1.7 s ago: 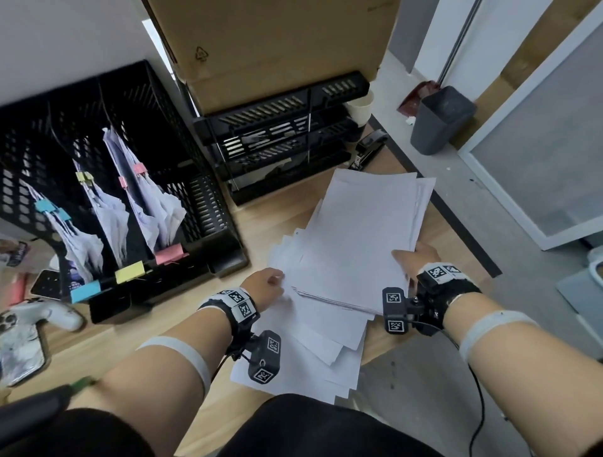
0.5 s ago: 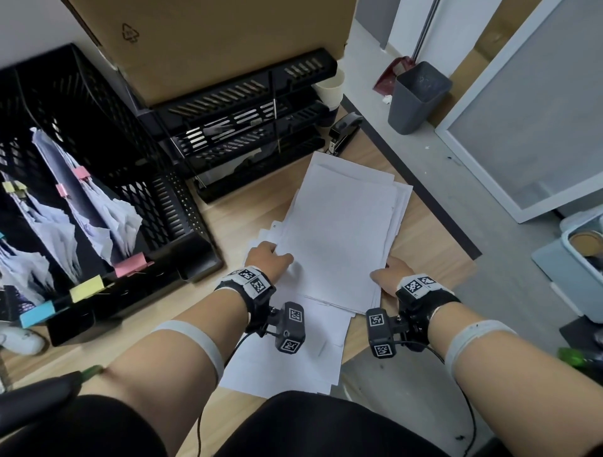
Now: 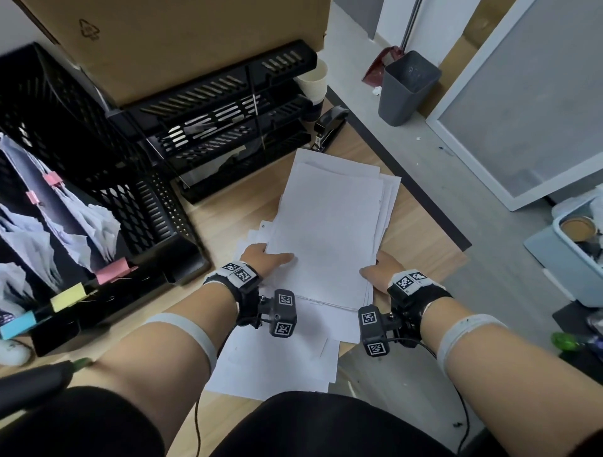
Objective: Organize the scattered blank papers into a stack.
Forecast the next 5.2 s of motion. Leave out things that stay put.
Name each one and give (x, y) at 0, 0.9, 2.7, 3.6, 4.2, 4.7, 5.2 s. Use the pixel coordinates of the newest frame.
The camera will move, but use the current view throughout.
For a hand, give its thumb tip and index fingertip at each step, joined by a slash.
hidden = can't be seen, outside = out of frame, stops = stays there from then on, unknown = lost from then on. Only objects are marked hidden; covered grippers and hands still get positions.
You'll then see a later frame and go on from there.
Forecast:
stack of blank white papers: (330, 231) (324, 140) (294, 300) (317, 299) (321, 276) (330, 241) (318, 242)
left hand: (295, 254)/(283, 258) (255, 214)/(250, 189) (257, 311)/(252, 300) (250, 304)/(255, 306) (279, 283)/(281, 262) (254, 284)/(258, 262) (245, 290)/(253, 258)
right hand: (365, 272)/(367, 263) (342, 187)/(356, 183) (329, 303)/(339, 300) (348, 295)/(363, 294) (343, 279)/(365, 283) (360, 228)/(371, 231) (347, 232)/(366, 232)

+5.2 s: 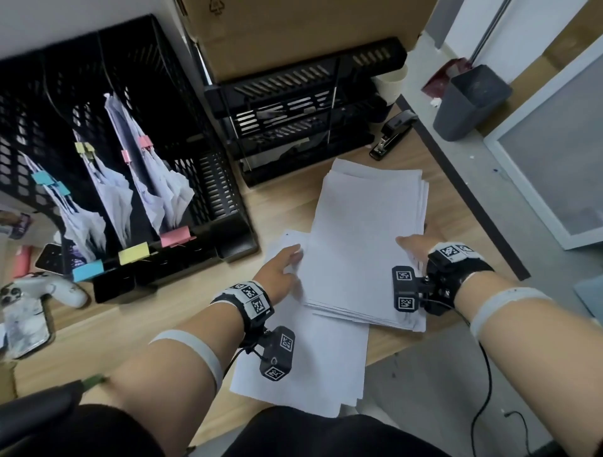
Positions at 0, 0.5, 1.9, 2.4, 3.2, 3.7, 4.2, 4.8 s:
stack of blank white papers: (364, 245) (344, 286) (373, 171) (379, 218) (379, 224) (379, 223) (389, 219) (374, 223)
left hand: (289, 278)/(299, 249) (288, 257)/(292, 232) (328, 198)/(318, 183) (360, 213)/(333, 174) (336, 143)/(332, 163) (332, 134)/(326, 168) (373, 185)/(358, 157) (354, 228)/(342, 213)
right hand: (396, 239)/(415, 243) (387, 278)/(389, 278) (423, 216)/(428, 195) (427, 238)/(440, 211) (423, 235)/(422, 220) (416, 239)/(429, 224) (419, 233)/(431, 224) (401, 252)/(408, 242)

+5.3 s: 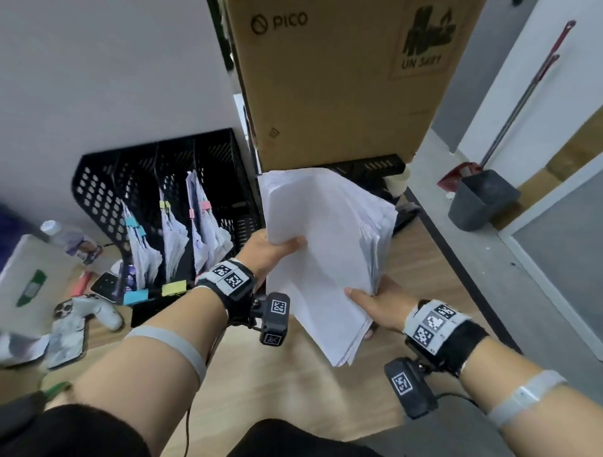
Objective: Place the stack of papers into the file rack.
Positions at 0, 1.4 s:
stack of blank white papers: (325, 256) (221, 198)
left hand: (306, 241)/(301, 236) (183, 244)/(186, 227)
right hand: (343, 288)/(348, 289) (223, 226)/(234, 226)

